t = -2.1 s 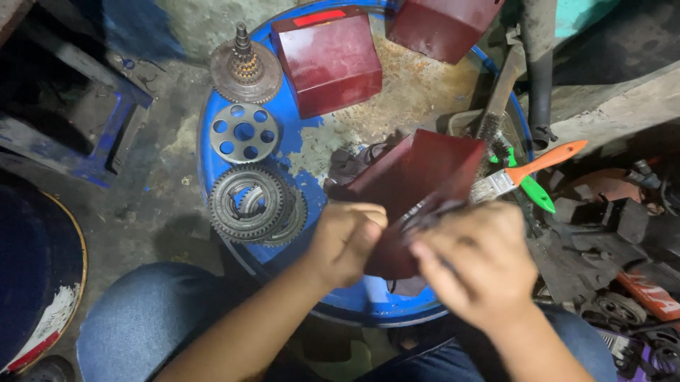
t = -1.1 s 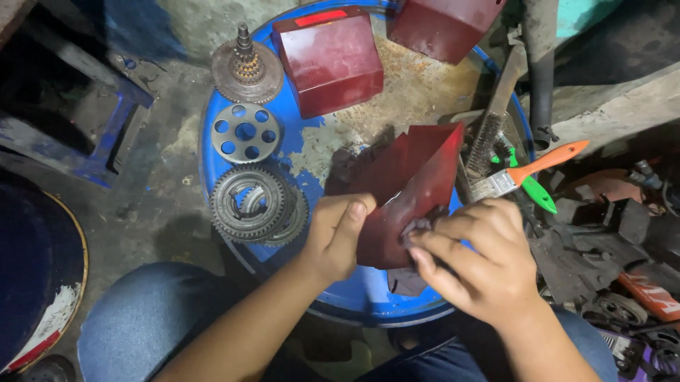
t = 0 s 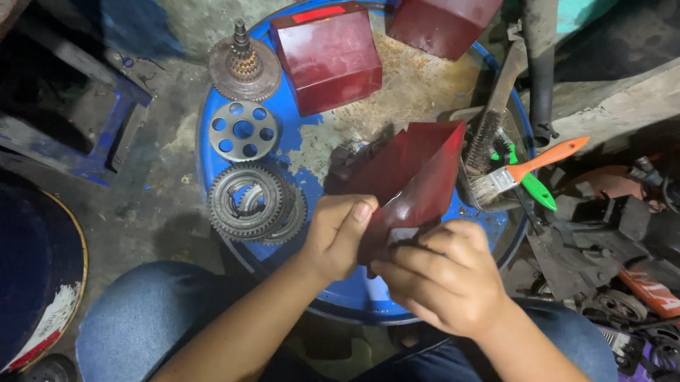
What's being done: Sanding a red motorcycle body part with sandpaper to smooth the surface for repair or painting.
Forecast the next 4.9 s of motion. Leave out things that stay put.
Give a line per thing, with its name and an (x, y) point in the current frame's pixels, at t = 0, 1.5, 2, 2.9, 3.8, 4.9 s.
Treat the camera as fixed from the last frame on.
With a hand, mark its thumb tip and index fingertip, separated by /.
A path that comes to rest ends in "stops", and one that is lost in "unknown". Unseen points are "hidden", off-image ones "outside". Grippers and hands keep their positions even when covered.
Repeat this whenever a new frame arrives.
red angular motorcycle cover: (406, 191) (418, 197) (409, 190) (420, 199) stops
grey-purple piece of sandpaper: (402, 239) (479, 189) (417, 226) (486, 176) (477, 179) (471, 181)
left hand: (366, 204)/(351, 237) (409, 247)/(389, 265) (378, 214)/(359, 242) (401, 241)/(375, 259) (394, 230)/(365, 254) (396, 236)/(365, 257)
right hand: (389, 280)/(377, 267) (477, 194)/(480, 191) (411, 267)/(407, 263) (484, 184)/(486, 181) (478, 181)/(477, 182) (476, 189)/(473, 182)

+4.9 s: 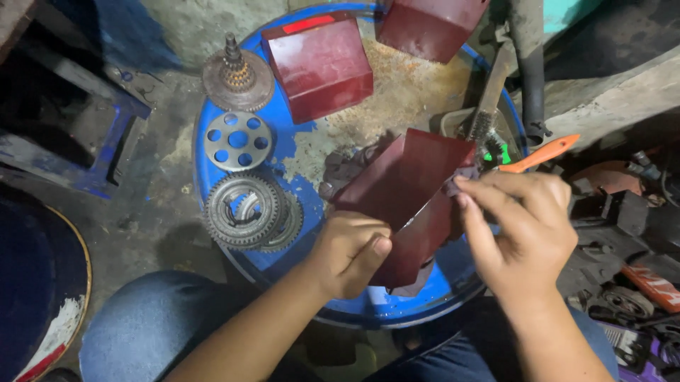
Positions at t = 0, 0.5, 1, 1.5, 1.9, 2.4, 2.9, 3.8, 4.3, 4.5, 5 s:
grey-purple piece of sandpaper: (459, 183) (405, 228) (490, 165) (410, 222) (381, 246) (416, 220) (429, 212) (445, 200) (416, 221) (405, 234) (438, 202)
left hand: (386, 239)/(358, 260) (367, 223)/(350, 249) (400, 256)/(365, 268) (364, 221)/(345, 246) (349, 228)/(363, 247) (361, 242)/(352, 249) (378, 252)/(358, 257) (385, 257)/(359, 260) (356, 229)/(347, 247) (352, 223)/(347, 244) (372, 250)/(361, 256)
right hand: (464, 190)/(461, 183) (397, 258)/(393, 246) (494, 169)/(493, 168) (408, 266)/(401, 254) (370, 273)/(362, 266) (408, 255)/(407, 242) (426, 226)/(426, 216) (442, 212)/(442, 202) (409, 260)/(402, 248) (408, 275)/(396, 260) (434, 221)/(431, 216)

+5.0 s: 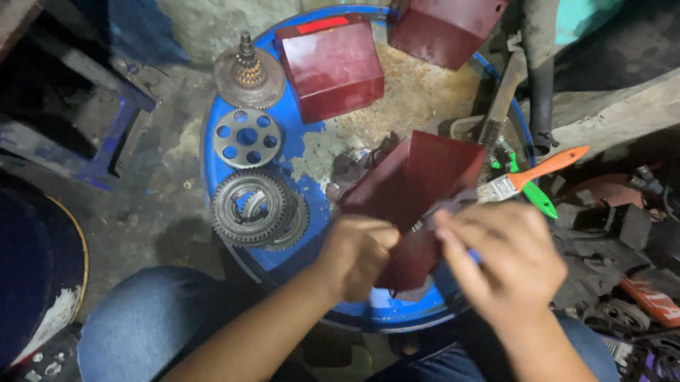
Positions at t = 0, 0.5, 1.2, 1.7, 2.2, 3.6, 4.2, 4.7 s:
grey-purple piece of sandpaper: (448, 209) (402, 249) (406, 266) (411, 258) (405, 257) (420, 241) (407, 252) (436, 221)
left hand: (382, 254)/(368, 260) (374, 244)/(377, 260) (382, 234)/(369, 252) (387, 245)/(372, 259) (385, 237)/(374, 256) (399, 236)/(393, 257) (392, 226)/(379, 252) (394, 227)/(379, 254)
right hand: (444, 227)/(441, 222) (401, 289)/(394, 265) (406, 296)/(401, 280) (416, 286)/(412, 271) (411, 278)/(406, 264) (417, 251)/(422, 246) (407, 270)/(414, 261) (430, 241)/(431, 234)

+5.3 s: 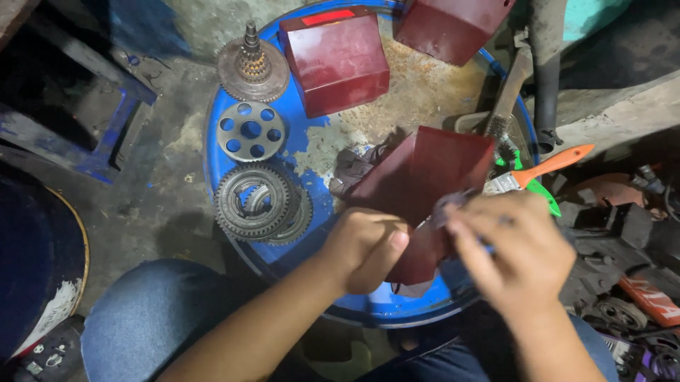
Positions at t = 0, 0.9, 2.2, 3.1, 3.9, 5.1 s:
red angular motorcycle cover: (424, 198) (412, 193) (406, 191) (413, 181) (417, 172) (427, 187)
grey-purple piece of sandpaper: (449, 207) (413, 232) (424, 205) (431, 202) (442, 187) (415, 232)
left hand: (402, 233)/(380, 254) (377, 206)/(360, 237) (374, 203)/(360, 233) (375, 185)/(363, 220) (398, 182)/(389, 218) (392, 176)/(389, 225)
right hand: (453, 219)/(453, 216) (417, 278)/(404, 256) (415, 264)/(457, 189) (428, 261)/(439, 188) (454, 202)/(449, 188) (416, 271)/(405, 251)

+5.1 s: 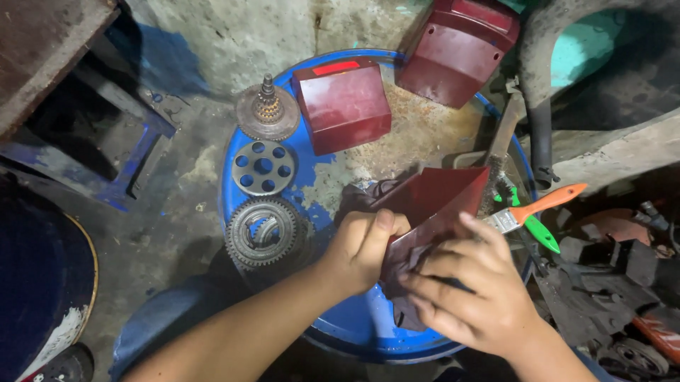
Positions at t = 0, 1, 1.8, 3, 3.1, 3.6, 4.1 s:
grey-purple piece of sandpaper: (414, 265) (441, 243) (473, 201) (402, 273) (402, 273) (405, 274) (466, 204)
left hand: (392, 213)/(390, 258) (396, 225)/(389, 259) (395, 224)/(372, 256) (376, 219)/(378, 265) (378, 223)/(377, 268) (385, 217)/(380, 262) (399, 234)/(372, 260)
right hand: (416, 304)/(405, 284) (435, 255)/(436, 243) (485, 209)/(482, 194) (382, 304)/(373, 294) (398, 300)/(380, 284) (396, 311)/(385, 300) (475, 216)/(473, 196)

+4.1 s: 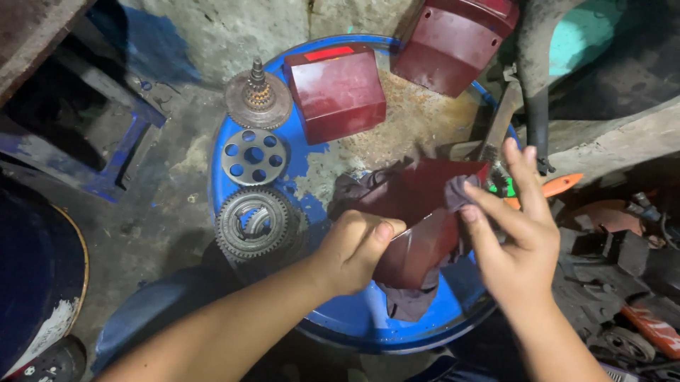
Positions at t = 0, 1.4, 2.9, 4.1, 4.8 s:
red angular motorcycle cover: (420, 220) (413, 212) stops
grey-purple piece of sandpaper: (461, 194) (401, 253) (433, 217) (461, 192) (418, 229)
left hand: (392, 224)/(364, 251) (386, 214)/(362, 244) (380, 211)/(392, 255) (384, 214)/(364, 248) (365, 202)/(380, 250)
right hand: (469, 206)/(468, 185) (412, 272)/(396, 240) (441, 258)/(436, 183) (467, 229)/(468, 158) (411, 287)/(400, 219)

